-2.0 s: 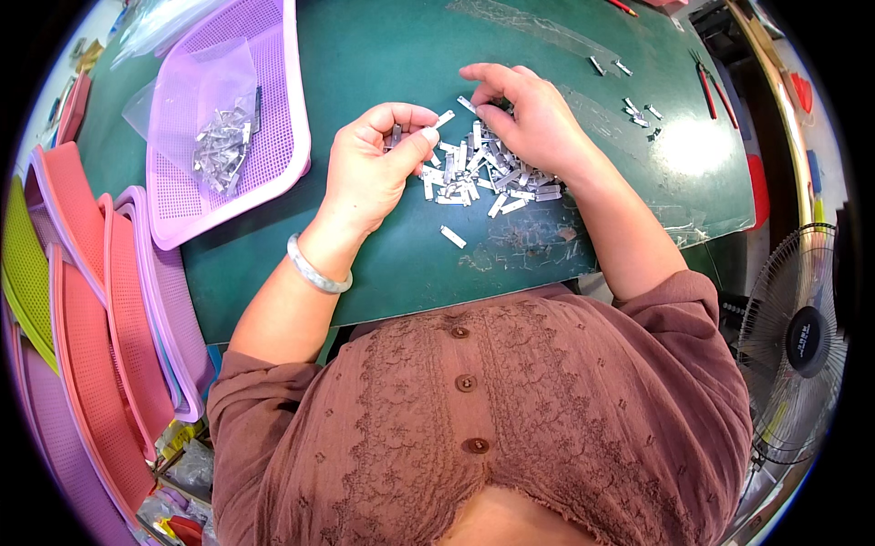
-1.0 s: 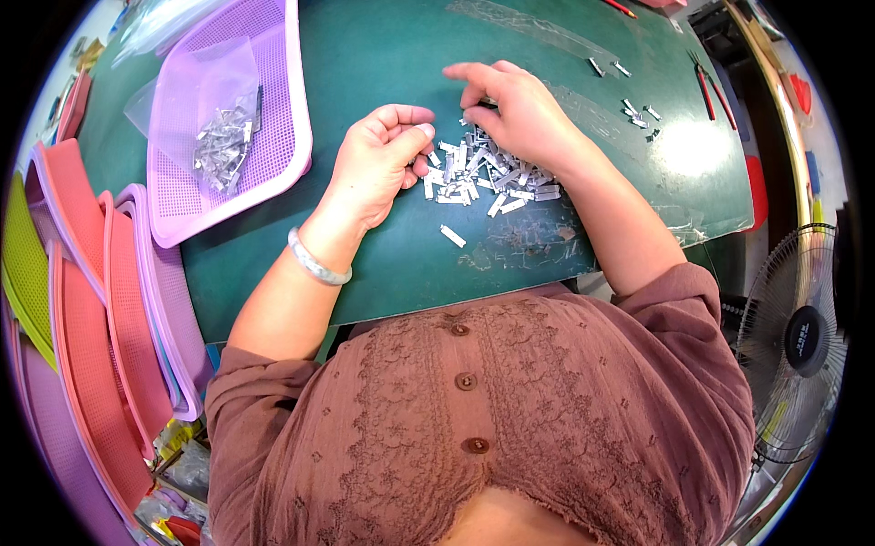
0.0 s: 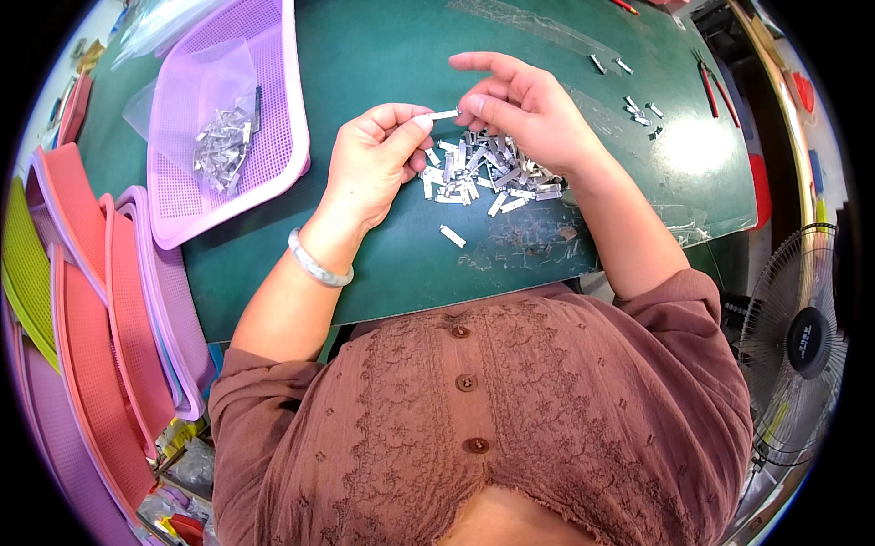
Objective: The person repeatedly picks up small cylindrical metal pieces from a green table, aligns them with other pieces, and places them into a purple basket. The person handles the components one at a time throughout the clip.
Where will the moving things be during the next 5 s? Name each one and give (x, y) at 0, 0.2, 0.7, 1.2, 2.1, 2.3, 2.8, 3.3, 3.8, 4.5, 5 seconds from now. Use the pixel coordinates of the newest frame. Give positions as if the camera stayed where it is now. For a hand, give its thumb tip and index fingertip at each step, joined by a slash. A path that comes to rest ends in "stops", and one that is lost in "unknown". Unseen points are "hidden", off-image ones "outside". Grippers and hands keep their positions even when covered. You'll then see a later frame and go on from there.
small silver metal piece: hidden hidden hidden hidden (450, 117) (449, 123) (447, 119) (443, 120) (444, 116) (406, 133) hidden
handful of silver metal pieces: hidden (394, 131) (394, 132) (393, 132) (416, 153) (418, 158) (416, 154) (415, 151) (403, 133) (404, 147) (419, 171)
left hand: (427, 120)/(435, 118) (432, 123)/(437, 117) (432, 123)/(437, 112) (431, 128)/(429, 99) (426, 118)/(438, 114) (431, 122)/(438, 122) (429, 122)/(437, 112) (429, 124)/(435, 108) (432, 125)/(432, 103) (400, 105)/(419, 109) (438, 128)/(448, 144)
right hand: (472, 104)/(451, 68) (468, 112)/(452, 70) (468, 113)/(454, 60) (471, 113)/(455, 54) (470, 110)/(455, 67) (467, 114)/(449, 69) (468, 115)/(451, 71) (468, 117)/(454, 67) (465, 121)/(452, 64) (473, 138)/(440, 107) (470, 113)/(458, 64)

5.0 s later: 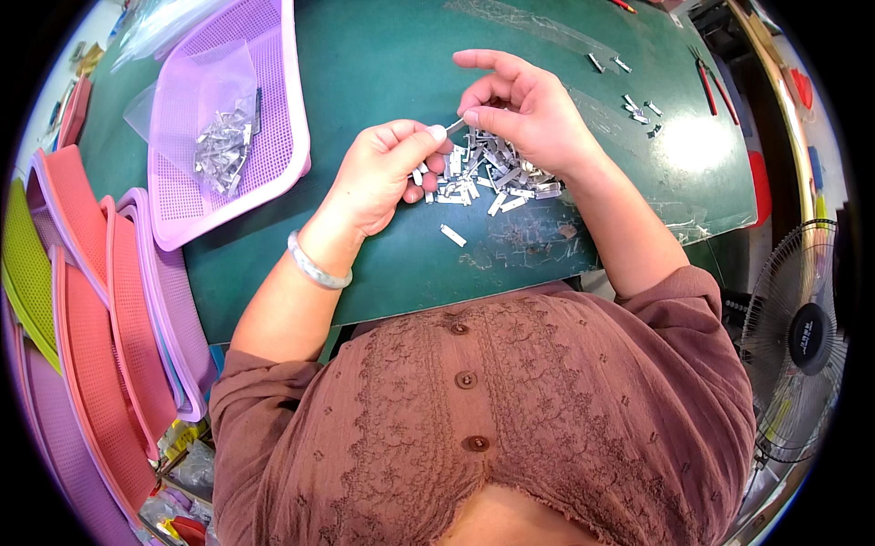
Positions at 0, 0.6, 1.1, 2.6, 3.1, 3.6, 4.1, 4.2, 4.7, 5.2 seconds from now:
handful of silver metal pieces: (418, 172) (414, 166) (414, 164) (405, 155) (420, 174) (413, 161) (407, 161) (407, 161) (407, 161) (387, 138)
left hand: (437, 130)/(447, 145) (433, 128)/(441, 131) (431, 129)/(438, 124) (411, 121)/(421, 119) (441, 134)/(451, 143) (428, 121)/(433, 116) (415, 116)/(428, 122) (417, 117)/(427, 124) (423, 122)/(431, 122) (428, 124)/(431, 112)
right hand: (469, 114)/(456, 65) (467, 114)/(454, 67) (469, 118)/(451, 58) (465, 138)/(429, 99) (460, 124)/(436, 67) (457, 120)/(447, 69) (463, 118)/(451, 66) stops

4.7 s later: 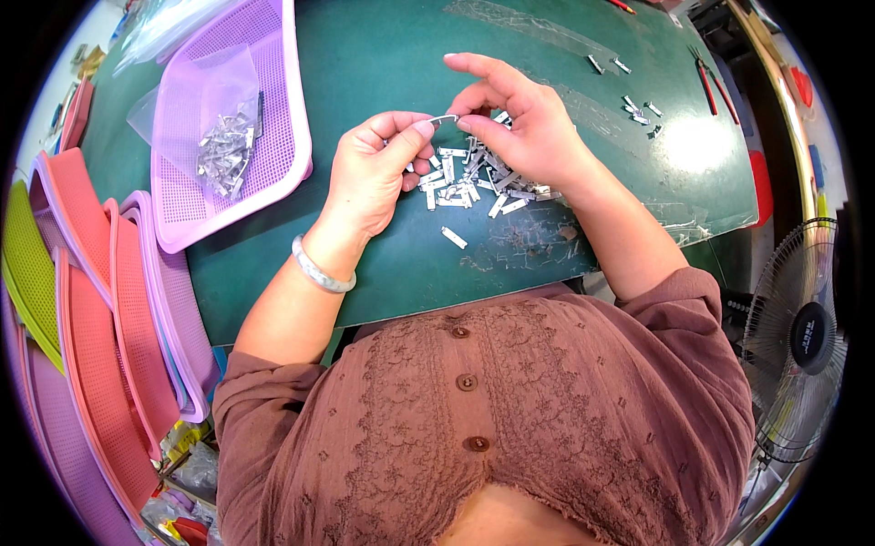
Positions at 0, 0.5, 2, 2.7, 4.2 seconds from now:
handful of silver metal pieces: (409, 164) (389, 141) (404, 148) (402, 145) (392, 142)
left hand: (424, 125)/(432, 125) (429, 127)/(432, 115) (436, 149)/(436, 135) (433, 141)/(428, 126) (432, 133)/(432, 123)

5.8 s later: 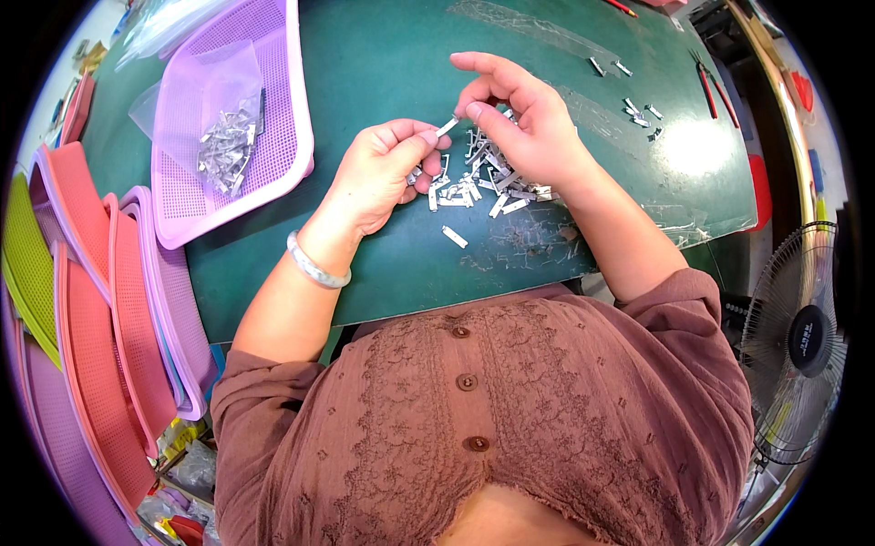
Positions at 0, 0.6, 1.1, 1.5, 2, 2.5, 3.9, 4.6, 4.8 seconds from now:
handful of silver metal pieces: (414, 173) (411, 171) (410, 169) (409, 169) (408, 169) (410, 168) (395, 146) (407, 165) (410, 165)

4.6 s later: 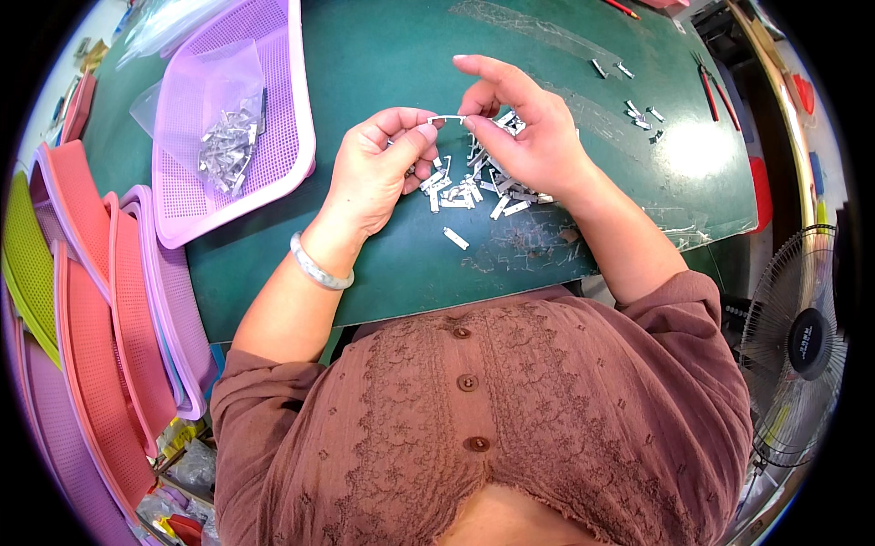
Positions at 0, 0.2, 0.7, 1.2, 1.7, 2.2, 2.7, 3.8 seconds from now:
small silver metal piece: (446, 117) (444, 118) (440, 118) (438, 116) (443, 117) (444, 120) (443, 121) (587, 62)
handful of silver metal pieces: (409, 167) (411, 166) (413, 164) (414, 162) (415, 163) (417, 165) hidden (397, 148)
left hand: (431, 128)/(439, 125) (428, 127)/(436, 122) (428, 122)/(440, 113) (430, 121)/(442, 112) (435, 123)/(446, 112) (434, 119)/(444, 113) (434, 119)/(442, 117) (404, 111)/(416, 105)
right hand: (476, 120)/(461, 64) (474, 123)/(458, 66) (468, 132)/(452, 78) (474, 130)/(448, 78) (472, 125)/(451, 86) (473, 125)/(448, 95) (466, 126)/(444, 92) (599, 66)/(594, 52)

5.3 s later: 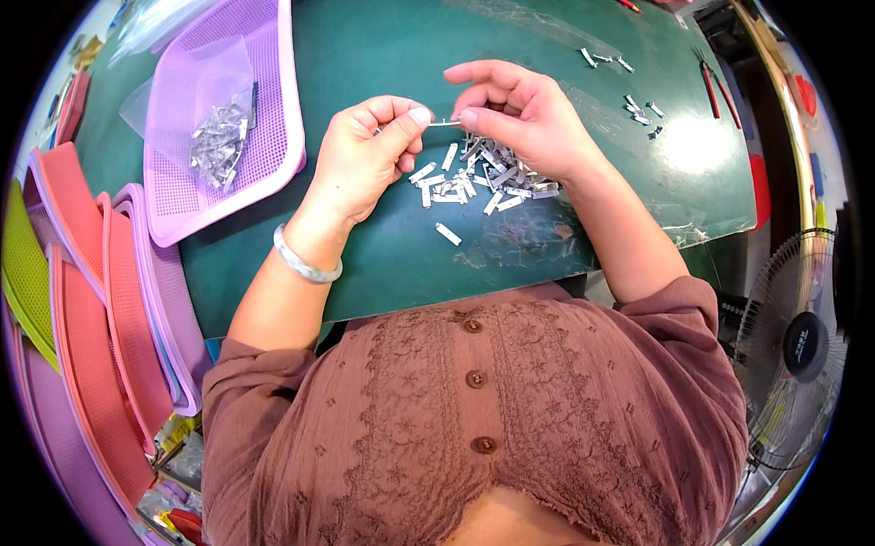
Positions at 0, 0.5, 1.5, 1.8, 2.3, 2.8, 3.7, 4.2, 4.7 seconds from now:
handful of silver metal pieces: hidden (405, 165) (403, 166) (388, 139) (386, 137) (396, 154) (401, 163) (404, 166) (390, 138)
left hand: (425, 113)/(429, 120) (426, 118)/(440, 129) (433, 123)/(438, 120) (434, 128)/(439, 117) (423, 126)/(430, 116) (404, 116)/(416, 117) (422, 126)/(429, 125) (426, 125)/(436, 128) (430, 127)/(437, 125)
right hand: (465, 115)/(449, 82) (473, 113)/(457, 76) (470, 118)/(457, 72) (471, 121)/(458, 67) (491, 99)/(473, 56) (477, 120)/(451, 91) (471, 123)/(444, 81) (473, 105)/(459, 66) (469, 120)/(454, 76)

